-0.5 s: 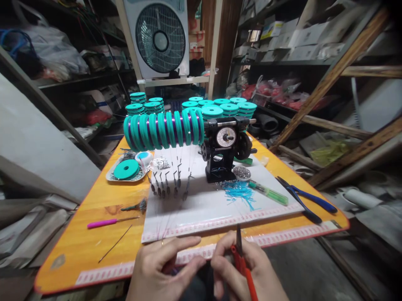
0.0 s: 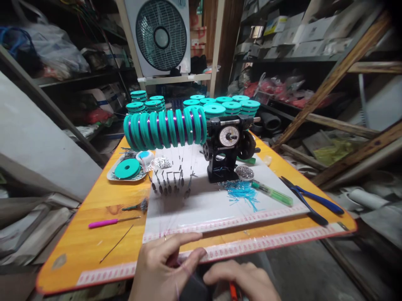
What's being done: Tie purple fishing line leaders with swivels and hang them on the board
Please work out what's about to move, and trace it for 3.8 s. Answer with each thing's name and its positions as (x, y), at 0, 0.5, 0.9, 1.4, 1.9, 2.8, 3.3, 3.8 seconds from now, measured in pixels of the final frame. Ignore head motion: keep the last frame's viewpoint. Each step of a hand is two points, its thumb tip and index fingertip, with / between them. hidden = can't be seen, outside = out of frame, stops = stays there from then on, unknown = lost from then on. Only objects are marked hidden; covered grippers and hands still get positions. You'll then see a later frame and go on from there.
red-handled scissors: (243, 263) (241, 260) (239, 258) (248, 257) (225, 270) (221, 273) (220, 273) (212, 290)
purple fishing line bundle: (176, 263) (193, 261) (194, 255) (192, 242) (194, 238) (181, 239) (181, 241) (171, 263)
left hand: (198, 248)/(198, 239) (206, 260)/(209, 260) (202, 254)/(208, 242) (197, 234)/(204, 234) (201, 231)/(204, 232) (186, 235)/(189, 234) (186, 235)/(189, 236) (184, 246)/(188, 247)

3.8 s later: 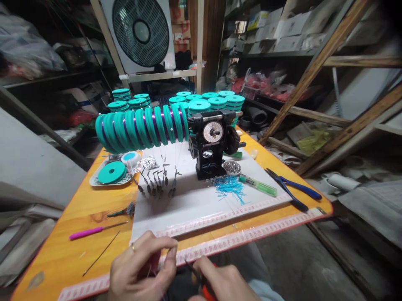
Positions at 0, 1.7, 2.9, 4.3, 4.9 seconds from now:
red-handled scissors: (203, 287) (233, 278) (212, 267) (214, 268) (206, 285)
purple fishing line bundle: (157, 268) (170, 269) (186, 236) (167, 242) (158, 281)
left hand: (170, 249)/(175, 249) (186, 250)/(191, 240) (188, 230)/(193, 228) (174, 238)/(176, 238) (177, 258)/(182, 261)
right hand: (200, 298)/(193, 282) (199, 256)/(196, 256) (224, 274)/(197, 226) (228, 274)/(199, 226) (193, 300)/(191, 283)

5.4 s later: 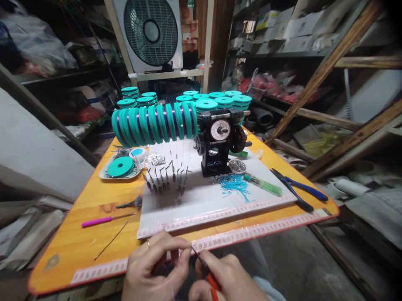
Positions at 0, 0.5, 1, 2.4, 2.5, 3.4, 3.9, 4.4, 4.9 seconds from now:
red-handled scissors: (210, 278) (222, 267) (225, 250) hidden hidden (214, 250) (207, 247) (212, 250) (214, 257)
purple fishing line bundle: (170, 269) (178, 260) (182, 246) (190, 226) (190, 226) (175, 233) stops
left hand: (185, 250)/(190, 253) (187, 240)/(194, 238) (195, 235)/(199, 227) (199, 221)/(204, 222) (199, 221)/(204, 223) (185, 228)/(188, 225) (185, 231)/(185, 228) (183, 228)/(185, 227) (181, 228)/(184, 229)
right hand: (190, 291)/(193, 281) (201, 255)/(191, 249) (205, 237)/(204, 243) unknown

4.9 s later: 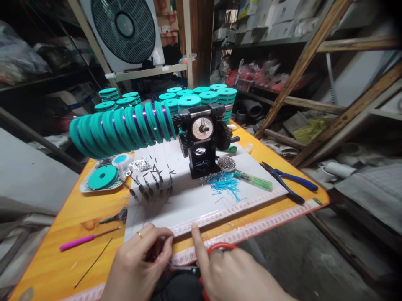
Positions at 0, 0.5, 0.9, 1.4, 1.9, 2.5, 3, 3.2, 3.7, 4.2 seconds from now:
red-handled scissors: (205, 268) (199, 284) (199, 287) (204, 300) (195, 287) (221, 249) (213, 270) (212, 267) (204, 268) (207, 267)
purple fishing line bundle: (160, 248) (145, 284) (146, 288) (154, 284) (163, 274) (176, 245) (179, 239) (180, 239) (170, 241) (162, 245)
left hand: (168, 240)/(171, 241) (167, 261)/(171, 264) (168, 264)/(172, 267) (173, 259)/(178, 245) (172, 256)/(182, 243) (179, 238)/(185, 239) (180, 231)/(186, 230) (181, 231)/(187, 228) (177, 238)/(180, 234) (169, 240)/(171, 240)
right hand: (207, 260)/(194, 227) outside/(187, 285) outside/(184, 287) (179, 286)/(164, 267) (176, 276)/(167, 278) (209, 239)/(199, 237) (223, 271)/(193, 243) (227, 273)/(192, 229) (214, 262)/(194, 227) (218, 263)/(195, 226)

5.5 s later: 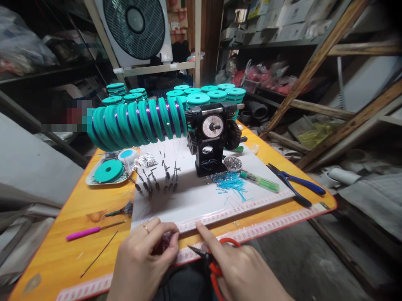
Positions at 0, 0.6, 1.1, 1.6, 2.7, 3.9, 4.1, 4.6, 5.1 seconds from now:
red-handled scissors: (213, 263) (208, 282) (208, 283) hidden (236, 251) (211, 267) (212, 267) stops
purple fishing line bundle: (165, 242) (159, 273) (158, 276) (170, 270) (179, 251) (167, 241) (165, 242) stops
left hand: (172, 232)/(176, 235) (178, 254)/(185, 259) (179, 254)/(185, 258) (186, 249)/(193, 244) (190, 236)/(193, 239) (177, 236)/(179, 233) (177, 238)/(177, 234) (176, 237)/(176, 234) (173, 236)/(175, 236)
right hand: (227, 264)/(200, 223) (187, 296)/(192, 281) outside/(191, 296) unknown

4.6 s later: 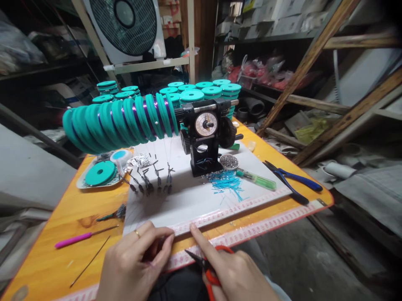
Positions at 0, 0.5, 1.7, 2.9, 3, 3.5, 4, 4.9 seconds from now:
red-handled scissors: (209, 270) (210, 270) (202, 288) (211, 264) (212, 261) (219, 266) (209, 270) (200, 270)
purple fishing line bundle: (159, 247) (156, 248) (134, 300) (170, 261) (172, 258) (180, 236) (179, 240) (167, 239)
left hand: (170, 241)/(170, 238) (167, 240)/(169, 239) (168, 261)/(175, 268) (181, 246)/(189, 246) (182, 244)/(189, 246) (184, 231)/(190, 233) (183, 232)/(188, 235) (173, 241)/(174, 238)
right hand: (220, 283)/(191, 227) (221, 275)/(193, 225) outside/(182, 289) (201, 255)/(188, 253) (205, 255)/(189, 252) (222, 260)/(199, 232) (218, 264)/(198, 227) (210, 255)/(197, 226)

